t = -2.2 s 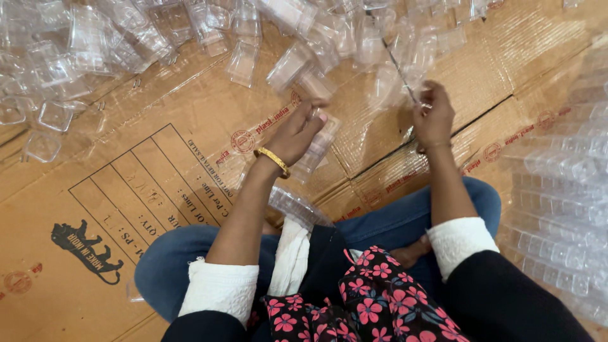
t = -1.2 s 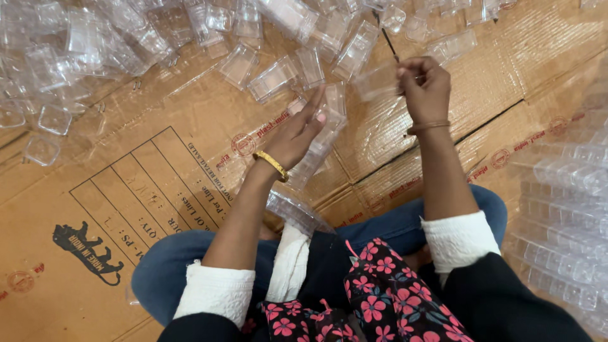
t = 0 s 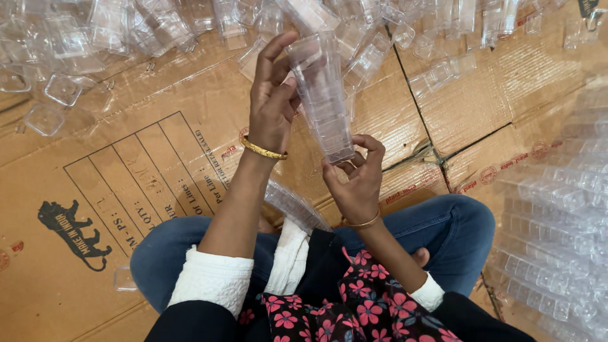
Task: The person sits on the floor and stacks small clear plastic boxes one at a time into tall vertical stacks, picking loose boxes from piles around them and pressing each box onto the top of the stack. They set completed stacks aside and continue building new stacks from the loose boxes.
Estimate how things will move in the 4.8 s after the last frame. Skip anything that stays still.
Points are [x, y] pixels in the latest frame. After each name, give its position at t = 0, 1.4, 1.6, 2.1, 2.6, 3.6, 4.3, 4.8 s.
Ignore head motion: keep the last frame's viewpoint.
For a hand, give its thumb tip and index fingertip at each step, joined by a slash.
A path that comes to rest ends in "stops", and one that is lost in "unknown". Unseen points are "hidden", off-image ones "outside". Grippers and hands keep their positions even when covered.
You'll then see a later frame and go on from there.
stack of clear plastic boxes: [321, 97] [348, 124] [312, 71] [223, 43] [233, 47] [266, 72] [312, 89] [305, 68]
left hand: [297, 83]/[289, 33] [346, 155]/[340, 68] [315, 122]/[289, 33] [236, 68]/[170, 1] [241, 66]/[182, 1] [258, 56]/[258, 24] [315, 91]/[303, 65] [270, 58]/[294, 41]
right hand: [324, 165]/[354, 138] [364, 119]/[408, 75] [313, 148]/[348, 80] [251, 179]/[233, 141] [255, 178]/[231, 150] [344, 112]/[347, 105] [352, 98]/[331, 87] [307, 142]/[323, 108]

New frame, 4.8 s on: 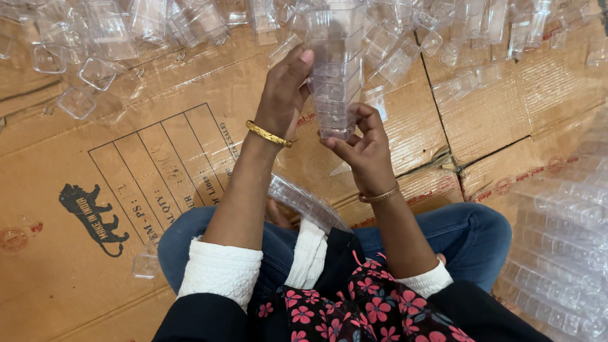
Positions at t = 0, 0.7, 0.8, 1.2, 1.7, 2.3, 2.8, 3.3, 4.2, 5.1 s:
stack of clear plastic boxes: [335, 68] [330, 67] [330, 68] [331, 69] [325, 66] [323, 67] [325, 67] [324, 68] [324, 70] [312, 77]
left hand: [305, 56]/[326, 41] [310, 51]/[308, 22] [309, 50]/[308, 22] [304, 52]/[308, 16] [292, 51]/[265, 7] [277, 38]/[274, 2] [271, 34]/[269, 1] [276, 41]/[274, 2] [274, 38]/[273, 4] [259, 37]/[280, 8]
right hand: [329, 142]/[347, 108] [337, 134]/[348, 104] [338, 134]/[348, 104] [337, 135]/[357, 102] [345, 135]/[363, 98] [336, 139]/[367, 108] [340, 139]/[379, 101] [335, 138]/[373, 102] [337, 141]/[372, 110] [328, 144]/[348, 124]

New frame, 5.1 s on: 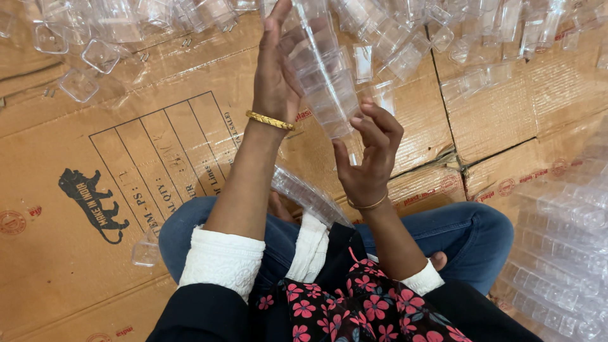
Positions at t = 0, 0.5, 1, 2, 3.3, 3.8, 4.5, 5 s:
stack of clear plastic boxes: [320, 68] [362, 111] [533, 207] hidden hidden hidden hidden hidden
stack of clear plastic boxes: hidden hidden hidden [313, 84] [322, 133] [336, 128] [345, 121] [331, 67]
left hand: [269, 24]/outside [354, 77]/[361, 48] [309, 71]/[311, 38] [316, 110]/[312, 71] [345, 109]/[331, 84] [348, 95]/[353, 85] [360, 86]/[365, 57] [316, 33]/outside
right hand: [333, 138]/[355, 118] [344, 148]/[410, 87] [521, 190]/[512, 153] [428, 95]/[432, 71] [387, 87]/[388, 77] [418, 69]/[423, 53] [404, 86]/[404, 72] [340, 132]/[339, 112]

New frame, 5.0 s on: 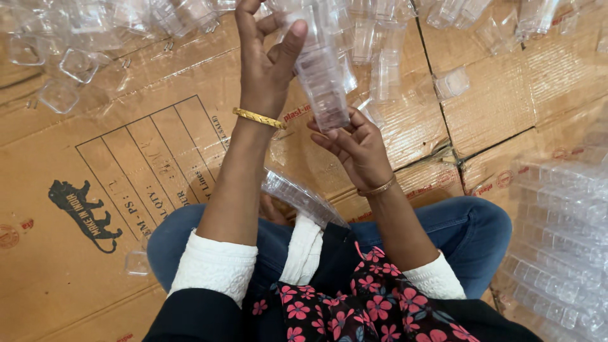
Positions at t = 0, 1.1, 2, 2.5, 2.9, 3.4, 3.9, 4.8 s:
stack of clear plastic boxes: [318, 65] [330, 64] [332, 61] [331, 64] [331, 63] [325, 65] [383, 100] [549, 181]
left hand: [299, 30]/outside [285, 22]/outside [275, 20]/outside [289, 15]/outside [284, 18]/outside [276, 25]/outside [361, 84]/[376, 60] [305, 62]/[318, 53]
right hand: [331, 131]/[329, 110] [330, 136]/[370, 105] [337, 131]/[376, 97] [337, 135]/[369, 97] [329, 131]/[368, 90] [320, 137]/[353, 99] [362, 138]/[416, 72] [503, 182]/[522, 156]

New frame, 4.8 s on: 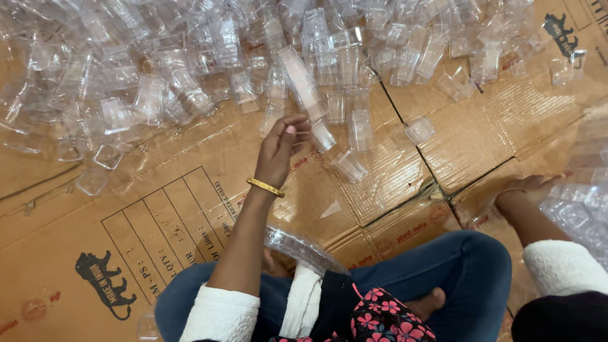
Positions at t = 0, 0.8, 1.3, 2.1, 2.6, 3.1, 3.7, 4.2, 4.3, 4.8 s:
short stack of clear plastic boxes: [360, 128] [368, 115] [360, 201] [364, 219] [360, 226] [363, 198] [375, 232] stops
left hand: [291, 128]/[303, 118] [299, 132]/[306, 120] [361, 217]/[361, 172] [345, 207]/[348, 187] [333, 206]/[336, 190] [250, 166]/[253, 155] [264, 169]/[269, 155] [352, 217]/[366, 205] [426, 272]/[429, 267] outside
right hand: [509, 211]/[522, 183] [388, 124]/[378, 101] [364, 188]/[367, 171] [383, 198]/[365, 181] [340, 222]/[355, 182] [338, 198]/[366, 168] [481, 173]/[511, 154] [528, 288]/[518, 271] outside/[607, 313] outside

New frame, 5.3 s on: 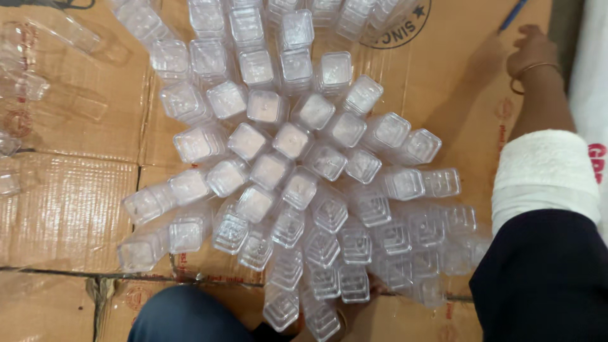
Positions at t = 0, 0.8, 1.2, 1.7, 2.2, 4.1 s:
left hand: [357, 308]/[378, 279] [348, 308]/[359, 288] [355, 312]/[362, 298] [420, 91]/[425, 83] [446, 23]/[447, 19] outside
right hand: [506, 48]/[515, 15] [488, 164]/[498, 146] [466, 177]/[487, 152] [469, 185]/[487, 164] [458, 204]/[479, 182] [462, 197]/[484, 178]

